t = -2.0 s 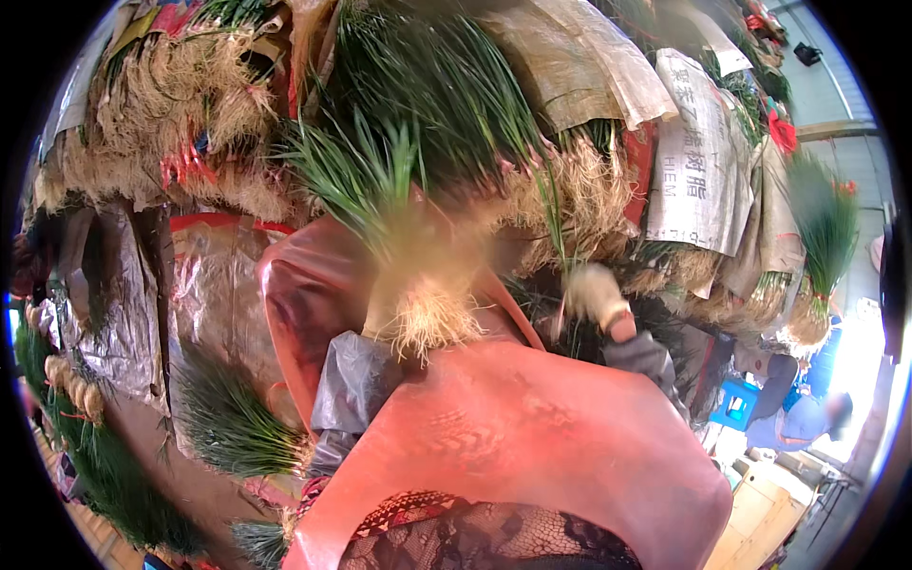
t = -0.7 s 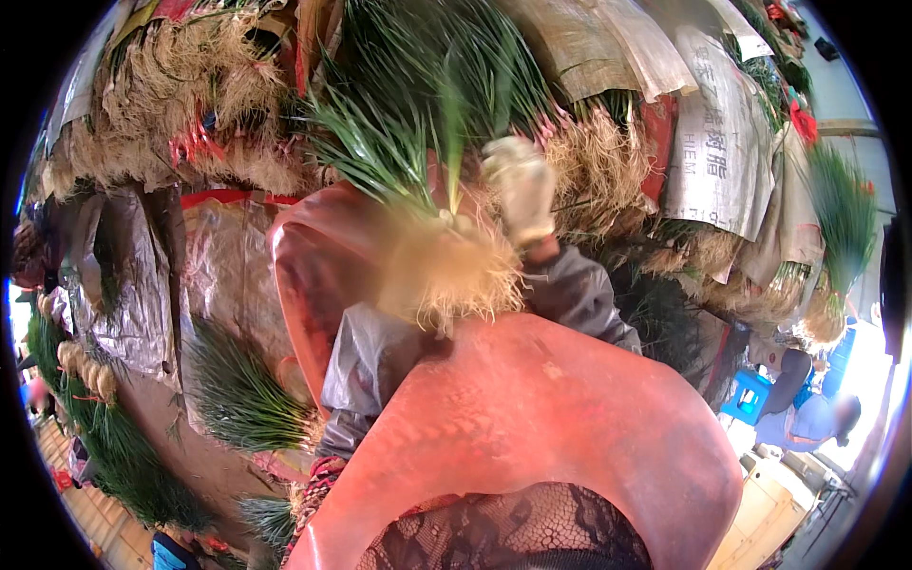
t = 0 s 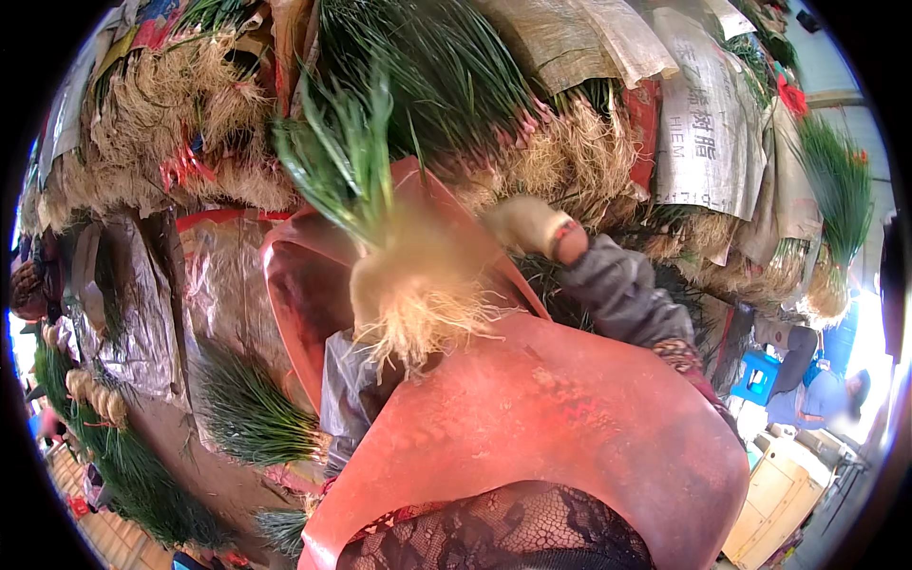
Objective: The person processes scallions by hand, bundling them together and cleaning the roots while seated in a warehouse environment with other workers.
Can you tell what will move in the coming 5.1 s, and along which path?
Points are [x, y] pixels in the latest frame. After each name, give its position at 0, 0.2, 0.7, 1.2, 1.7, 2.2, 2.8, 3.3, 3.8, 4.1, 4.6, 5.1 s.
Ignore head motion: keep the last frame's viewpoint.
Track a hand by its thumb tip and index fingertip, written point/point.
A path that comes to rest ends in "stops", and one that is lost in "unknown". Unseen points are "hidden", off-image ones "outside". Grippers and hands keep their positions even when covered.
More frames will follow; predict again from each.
large bunch of scallions: [373, 221] [371, 212] [407, 213] [403, 204] [414, 210] [391, 212] [415, 222] [380, 216] [425, 204] [431, 205] [415, 212] [414, 221]
left hand: [375, 256]/[395, 244] [389, 235]/[412, 213] [432, 225]/[446, 220] [428, 218]/[449, 211] [444, 226]/[456, 221] [436, 227]/[465, 218] [445, 236]/[462, 234] [416, 228]/[434, 222] [464, 213]/[472, 215] [459, 215]/[470, 216] [434, 241]/[448, 242] [425, 259]/[444, 257]
right hand: [496, 233]/[495, 228] [494, 197]/[503, 191] [440, 181]/[443, 185] [513, 124]/[524, 119] [460, 196]/[452, 185] [496, 133]/[503, 138] [445, 190]/[442, 188] [509, 181]/[525, 176] [472, 196]/[461, 186] [489, 166]/[497, 171] [452, 204]/[453, 210] [481, 170]/[486, 174]

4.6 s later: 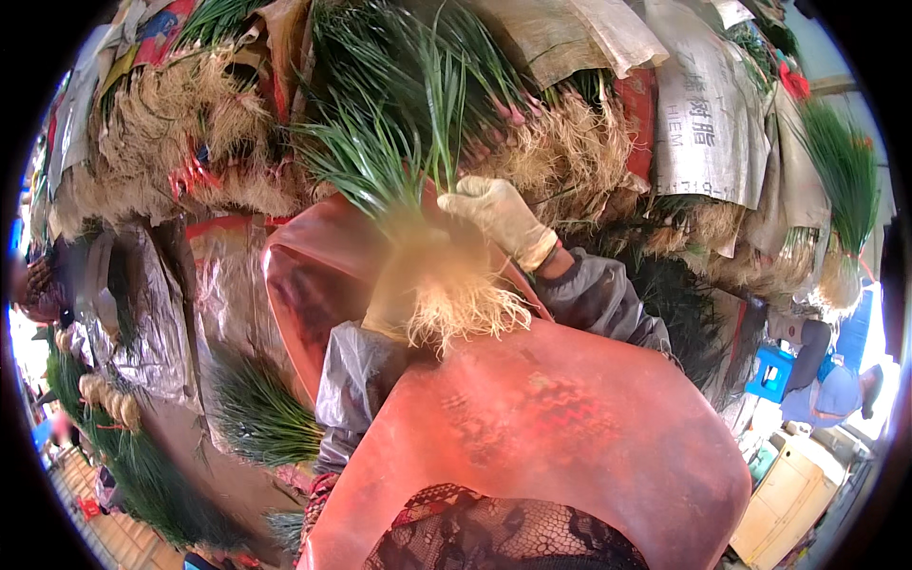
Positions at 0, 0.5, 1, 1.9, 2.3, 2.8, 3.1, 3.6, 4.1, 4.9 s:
large bunch of scallions: [406, 211] [399, 218] [384, 198] [396, 218] [325, 207] [385, 189] [413, 200] [402, 195] [435, 210] [364, 232]
left hand: [424, 239]/[439, 239] [411, 255]/[430, 253] [408, 223]/[428, 211] [415, 241]/[430, 226] [332, 237]/[364, 212] [412, 197]/[433, 193] [439, 209]/[459, 206] [404, 212]/[420, 206] [457, 241]/[487, 231] [442, 270]/[443, 270]
right hand: [442, 202]/[445, 208] [473, 168]/[478, 172] [507, 110]/[508, 114] [399, 186]/[403, 190] [505, 189]/[519, 191] [466, 142]/[475, 147] [433, 169]/[443, 176] [415, 154]/[427, 182] [467, 171]/[446, 191] [378, 228]/[355, 217]

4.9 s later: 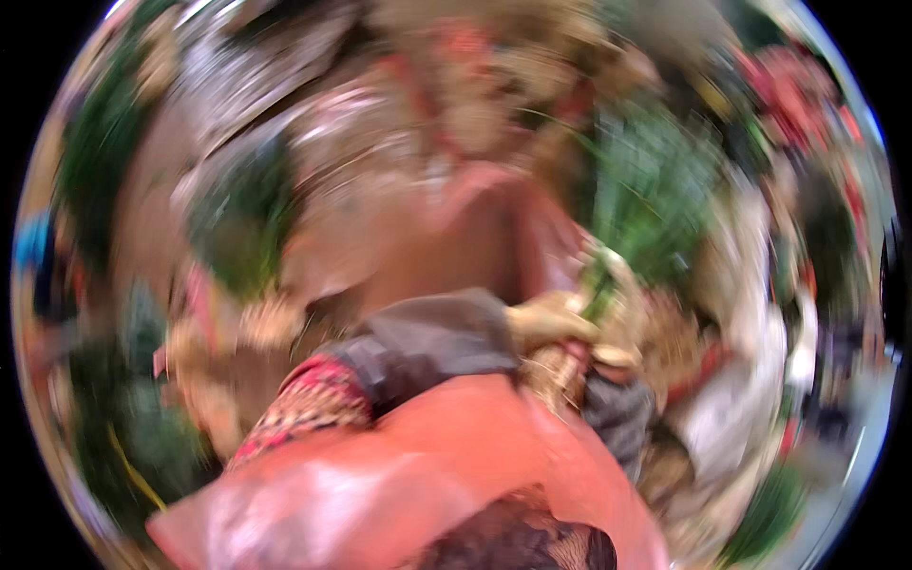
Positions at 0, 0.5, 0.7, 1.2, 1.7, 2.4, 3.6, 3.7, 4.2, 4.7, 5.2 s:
large bunch of scallions: [606, 271] [292, 152] [236, 248] [249, 243] stops
red plastic tie string: hidden hidden hidden hidden hidden hidden [458, 143] [342, 244] [258, 258] [278, 263] [278, 263]
left hand: [592, 335]/[589, 335] [296, 204]/[297, 199] [253, 267]/[253, 261] [275, 289]/[234, 286] [239, 269]/[218, 257] [348, 114]/[345, 117] [361, 263]/[356, 266] [308, 283]/[301, 287] [223, 244]/[224, 238] [201, 181]/[202, 168] [630, 299]/[618, 310]
right hand: [607, 277]/[594, 251] [371, 225]/[366, 180] [416, 246]/[402, 231] [414, 251]/[415, 231] [406, 258]/[407, 235] [392, 266]/[400, 240] [410, 261]/[407, 233] [412, 261]/[408, 233] [403, 253]/[402, 226] [641, 297]/[647, 295] [635, 281]/[631, 280]

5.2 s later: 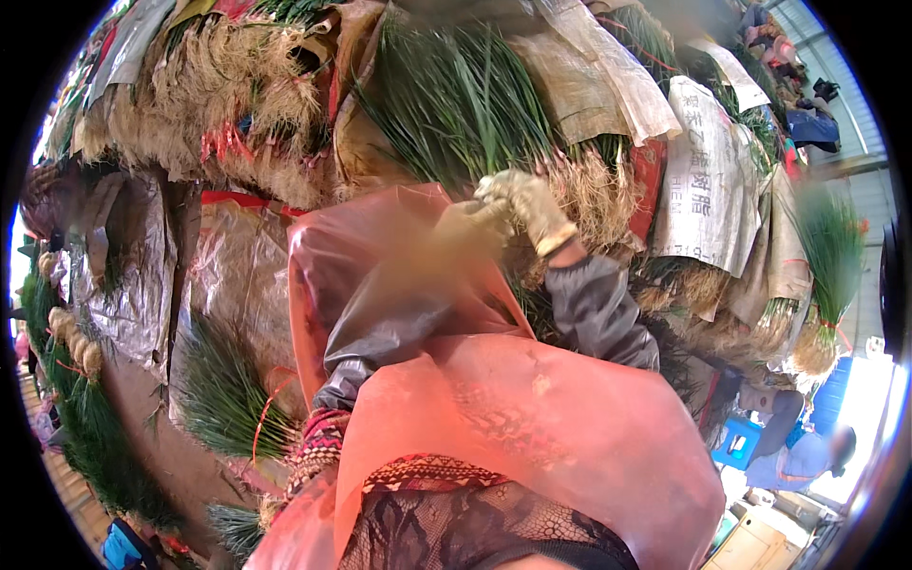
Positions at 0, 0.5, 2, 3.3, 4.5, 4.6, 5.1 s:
small bunch of scallions: [449, 164] [412, 167] [403, 192] [442, 158] [428, 150] [447, 177] [468, 199]
left hand: [492, 201]/[497, 218] [444, 204]/[454, 208] [410, 216]/[437, 211] [487, 187]/[506, 203] [466, 195]/[483, 208] [488, 199]/[507, 210] [505, 224]/[511, 246]
right hand: [488, 180]/[487, 181] [466, 172]/[484, 171] [511, 118]/[524, 104] [555, 154]/[538, 167] [512, 151]/[517, 166] [495, 194]/[483, 194] [528, 177]/[534, 185]

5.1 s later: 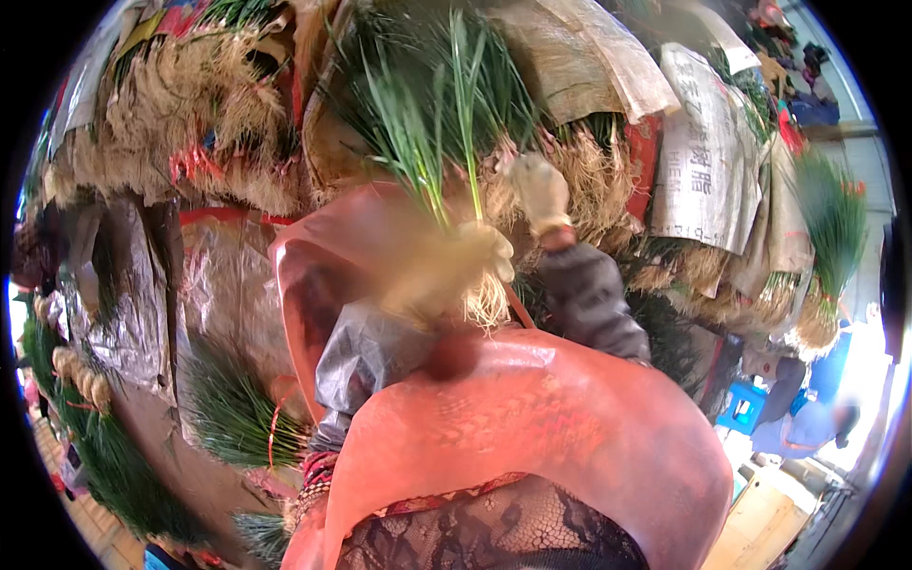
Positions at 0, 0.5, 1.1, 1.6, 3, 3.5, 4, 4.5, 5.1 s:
small bunch of scallions: [449, 207] [451, 196] [459, 164] [424, 184] [361, 196] [380, 207] [402, 215] [394, 223] [365, 194]
left hand: [490, 232]/[499, 252] [496, 239]/[499, 257] [480, 248]/[463, 254] [454, 234]/[456, 257] [392, 236]/[404, 223] [418, 216]/[431, 219] [438, 231]/[445, 231] [408, 240]/[421, 237] [396, 203]/[416, 197]
right hand: [514, 165]/[520, 173] [499, 173]/[498, 155] [450, 210]/[437, 179] [594, 165]/[597, 167] [430, 177]/[443, 174] [436, 173]/[424, 173] [445, 196]/[430, 193] [432, 225]/[419, 217] [463, 268]/[471, 251]

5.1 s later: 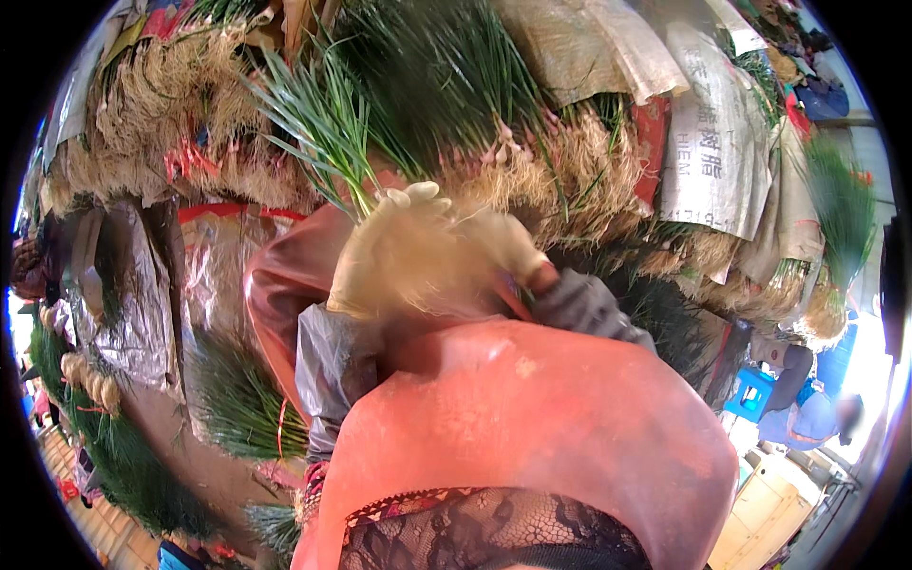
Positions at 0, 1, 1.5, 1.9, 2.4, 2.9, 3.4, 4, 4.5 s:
small bunch of scallions: [356, 185] [394, 162] [382, 164] [405, 146] [425, 174] [408, 158] [414, 184] [427, 195] [409, 173]
left hand: [390, 192]/[411, 185] [427, 193]/[442, 192] [441, 201]/[457, 200] [446, 206]/[461, 208] [465, 202]/[471, 206] [455, 185]/[464, 184] [447, 211]/[466, 210] [469, 247]/[483, 262] [468, 199]/[475, 199]
right hand: [466, 254]/[474, 237] [517, 244]/[524, 246] [472, 133]/[468, 146] [441, 198]/[432, 179] [482, 135]/[485, 139] [501, 117]/[518, 122] [449, 158]/[435, 169] [480, 127]/[492, 142] [536, 114]/[533, 127]

